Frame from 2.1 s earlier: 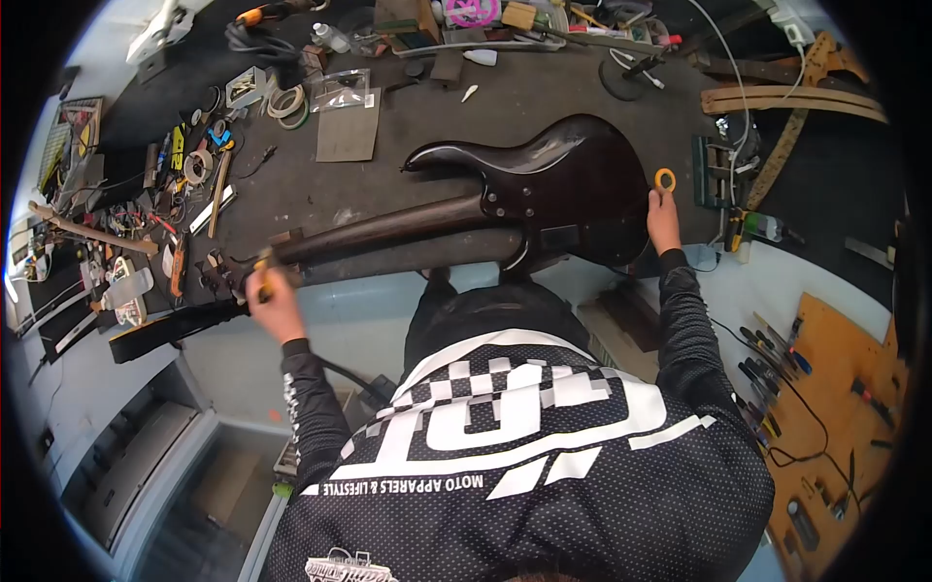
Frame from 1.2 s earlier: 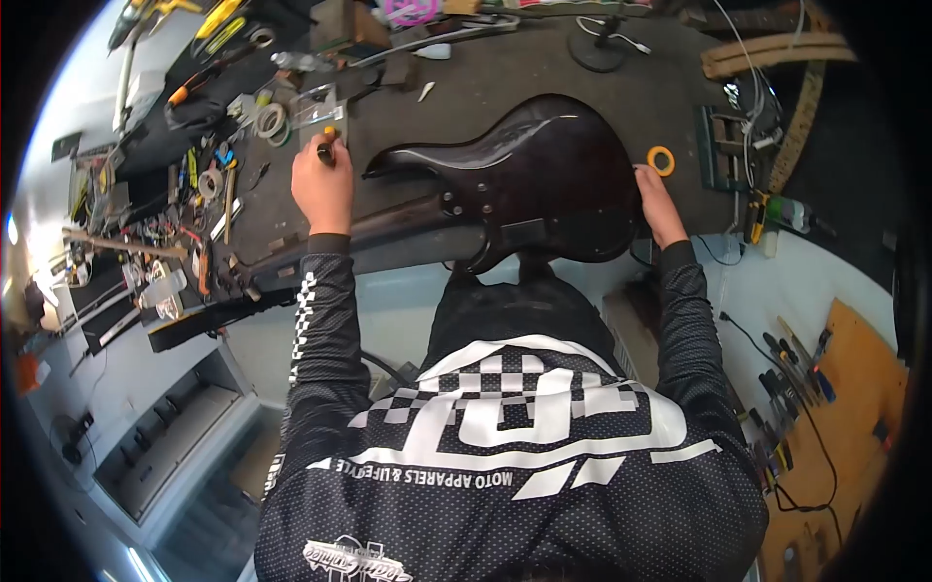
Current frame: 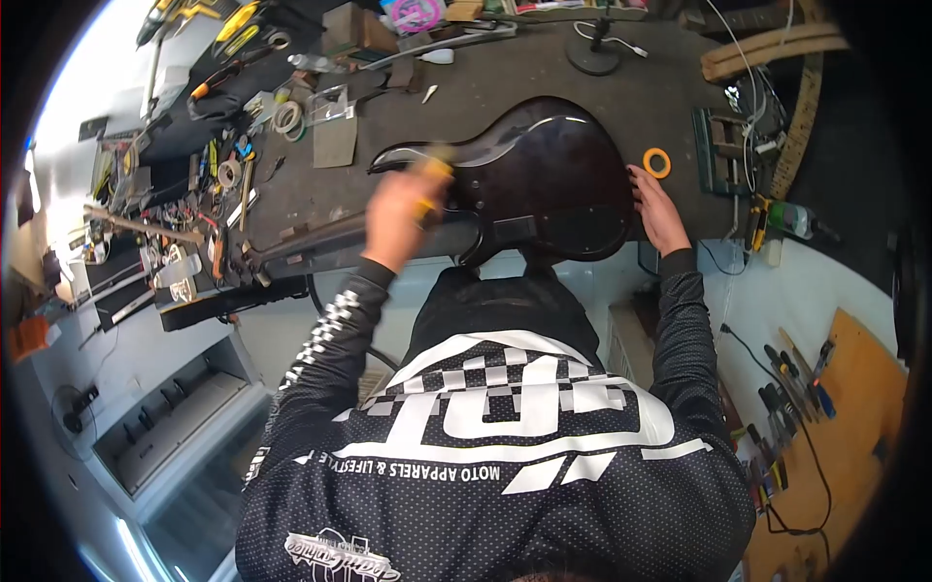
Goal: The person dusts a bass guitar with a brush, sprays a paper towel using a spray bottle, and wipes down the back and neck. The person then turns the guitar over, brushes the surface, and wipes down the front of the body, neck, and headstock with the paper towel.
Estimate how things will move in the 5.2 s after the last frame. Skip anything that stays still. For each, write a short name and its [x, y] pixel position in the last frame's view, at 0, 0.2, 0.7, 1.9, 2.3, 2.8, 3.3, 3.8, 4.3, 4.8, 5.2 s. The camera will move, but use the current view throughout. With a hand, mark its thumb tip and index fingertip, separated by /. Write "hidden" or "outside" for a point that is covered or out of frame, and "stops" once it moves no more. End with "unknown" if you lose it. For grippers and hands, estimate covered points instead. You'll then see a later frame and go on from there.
yellow-handled paintbrush: [433, 180] [516, 263] [336, 228] [259, 323] [199, 282] [226, 210] [237, 199] stops
white paper towel: hidden hidden hidden hidden hidden hidden [52, 327] [50, 320] [82, 306] [140, 285] [179, 278]
left hand: [428, 204]/[444, 179] [511, 270]/[522, 249] [323, 243]/[319, 231] [236, 333]/[235, 332] [187, 290]/[185, 290] [224, 222]/[222, 212] [75, 314]/[74, 298] [55, 333]/[52, 318] [92, 317]/[92, 302] [132, 295]/[136, 281] [162, 280]/[170, 260]
right hand: [640, 176]/[626, 165] [635, 175]/[622, 166] [630, 202]/[645, 185] [252, 328]/[245, 331] [131, 459]/[132, 473] [127, 434]/[132, 438] [294, 286]/[309, 277] [285, 275]/[290, 273] [288, 295]/[297, 298] [281, 314]/[283, 308] [277, 317]/[264, 289]

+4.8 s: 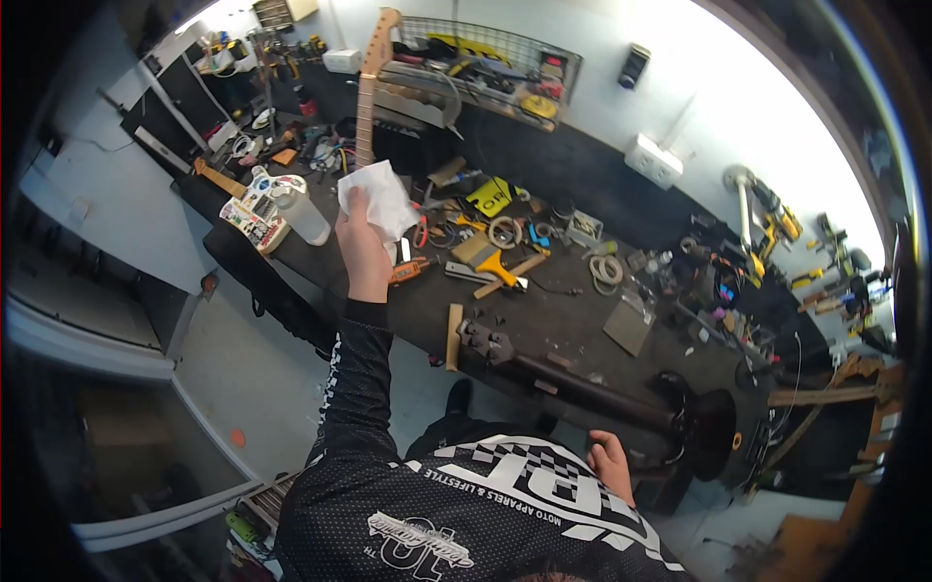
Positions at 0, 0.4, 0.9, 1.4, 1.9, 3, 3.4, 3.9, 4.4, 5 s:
white paper towel: [377, 199] [631, 351] [715, 477] [720, 482] [719, 496] [715, 513] [709, 496] [707, 443] [695, 474] [690, 478]
left hand: [351, 188]/[367, 182] [624, 329]/[638, 323] [726, 454]/[724, 453] [730, 467]/[728, 462] [724, 490]/[724, 480] [734, 492]/[731, 486] [726, 477]/[722, 473] [712, 412]/[707, 408] [659, 256]/[654, 243] [668, 282]/[665, 270]
right hand: [595, 445]/[589, 439] [660, 453]/[676, 428] [741, 490]/[726, 467] [732, 500]/[744, 483] [726, 508]/[736, 480] [733, 510]/[722, 491] [719, 502]/[712, 481] [723, 451]/[715, 429] [699, 484]/[695, 471] [695, 488]/[691, 476]

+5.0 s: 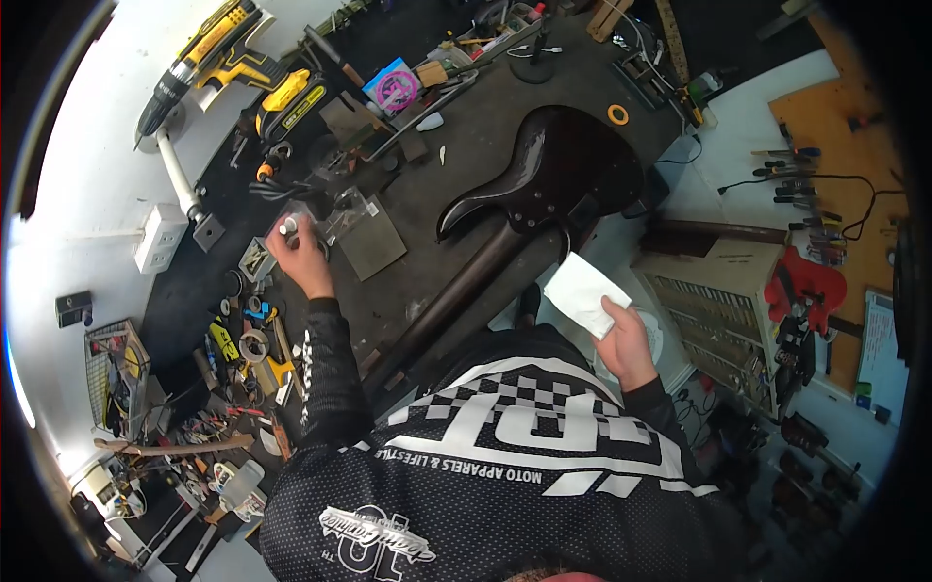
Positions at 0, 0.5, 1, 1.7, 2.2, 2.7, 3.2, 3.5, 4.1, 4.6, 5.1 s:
white paper towel: [587, 294] [545, 249] [619, 193] [643, 171] [653, 164] [662, 165] [645, 138] [620, 130] [565, 131] [512, 172] [511, 176]
small clear spray bottle: [294, 228] [452, 288] [594, 229] [605, 292] [570, 201] [567, 194] [511, 216] [515, 221] [506, 277] [499, 282] [480, 325]
left hand: [304, 219]/[291, 216] [414, 266]/[442, 242] [587, 211]/[572, 195] [620, 307]/[600, 276] [583, 204]/[563, 167] [579, 197]/[565, 169] [520, 212]/[496, 193] [526, 220]/[495, 198] [518, 271]/[480, 258] [511, 276]/[471, 266] [489, 316]/[450, 312]
right hand: [606, 297]/[589, 282] [563, 242]/[540, 235] [635, 186]/[613, 184] [657, 167]/[638, 162] [666, 160]/[651, 155] [674, 162]/[661, 158] [655, 134]/[640, 127] [625, 144]/[615, 122] [562, 165]/[553, 127] [513, 210]/[498, 171] [504, 216]/[495, 172]

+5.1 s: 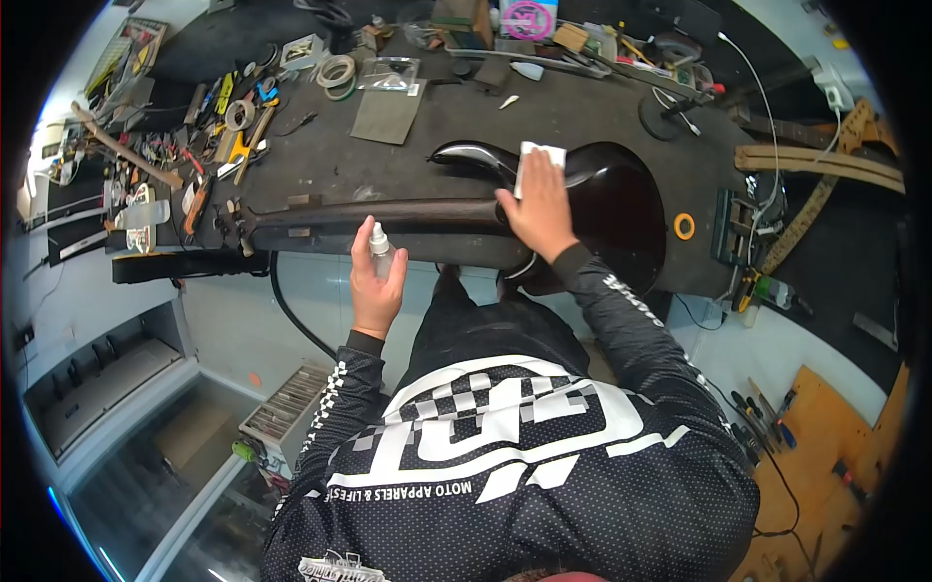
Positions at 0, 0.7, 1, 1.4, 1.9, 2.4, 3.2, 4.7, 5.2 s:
white paper towel: [540, 170] [500, 164] [452, 143] [641, 170] [652, 202] [539, 193] [561, 226] [540, 244] [636, 224]
small clear spray bottle: [380, 252] [352, 244] [357, 228] [361, 220] [349, 225] [358, 200] [344, 212] [401, 216] [427, 217]
left hand: [397, 254]/[368, 218] [369, 243]/[334, 212] [379, 230]/[344, 197] [385, 218]/[349, 182] [373, 223]/[336, 189] [384, 202]/[347, 162] [362, 208]/[327, 178] [423, 214]/[392, 174] [450, 214]/[420, 172]
right hand: [499, 193]/[530, 154] [491, 209]/[487, 161] [439, 177]/[448, 132] [621, 190]/[645, 162] [626, 202]/[665, 195] [543, 263]/[555, 216] [551, 254]/[561, 216] [521, 286]/[541, 244] [600, 236]/[642, 218]

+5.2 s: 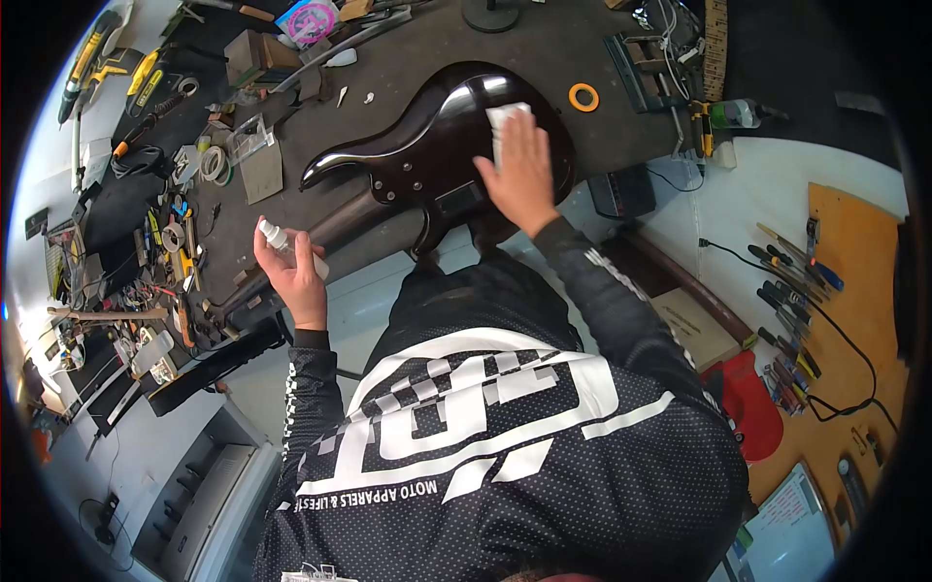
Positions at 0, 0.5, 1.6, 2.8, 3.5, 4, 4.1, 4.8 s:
white paper towel: [510, 127] [507, 79] [392, 203] [564, 187] [578, 160] [506, 222] [474, 220] [459, 192]
small clear spray bottle: [288, 247] [284, 258] [278, 301] [302, 224] [274, 238] [236, 272] [232, 276] [219, 290]
left hand: [303, 234]/[264, 217] [299, 247]/[258, 231] [291, 290]/[255, 283] [323, 214]/[282, 186] [294, 232]/[263, 199] [248, 270]/[227, 240] [245, 276]/[223, 244] [230, 286]/[207, 259]
right hand: [477, 161]/[510, 117] [489, 106]/[508, 68] [418, 245]/[393, 205] [533, 207]/[570, 184] [561, 169]/[583, 153] [475, 212]/[510, 214] [442, 217]/[476, 212] [434, 219]/[452, 189]

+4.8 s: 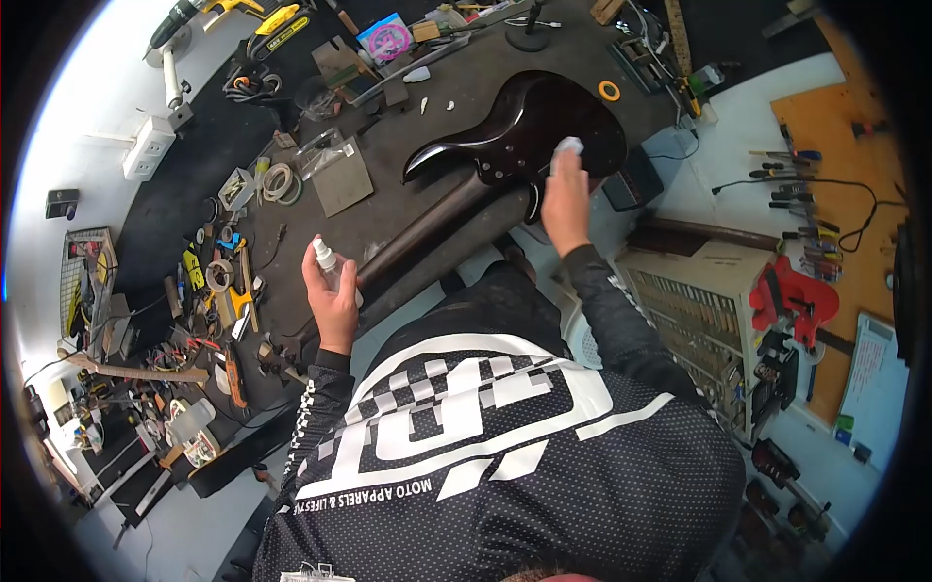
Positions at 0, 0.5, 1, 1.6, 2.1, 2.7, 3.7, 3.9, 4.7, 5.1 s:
white paper towel: [566, 153] [563, 91] [574, 80] [527, 73] [397, 156] [465, 160] [416, 328] [420, 314] [451, 209] [442, 196]
small clear spray bottle: [333, 271] [373, 244] [423, 204] [405, 236] [406, 287] [427, 251] [376, 356] [375, 334] [442, 251] [438, 240]
left hand: [350, 263]/[318, 235] [389, 232]/[353, 212] [439, 196]/[400, 176] [426, 225]/[383, 216] [425, 272]/[380, 272] [446, 246]/[402, 225] [400, 347]/[344, 308] [401, 328]/[351, 296] [459, 239]/[433, 211] [456, 228]/[428, 199]
right hand: [550, 179]/[562, 150] [543, 118]/[557, 88] [558, 96]/[574, 69] [504, 115]/[516, 79] [424, 176]/[393, 172] [479, 138]/[459, 142] [436, 289]/[407, 319] [425, 295]/[406, 304] [468, 171]/[432, 193] [461, 154]/[423, 181]

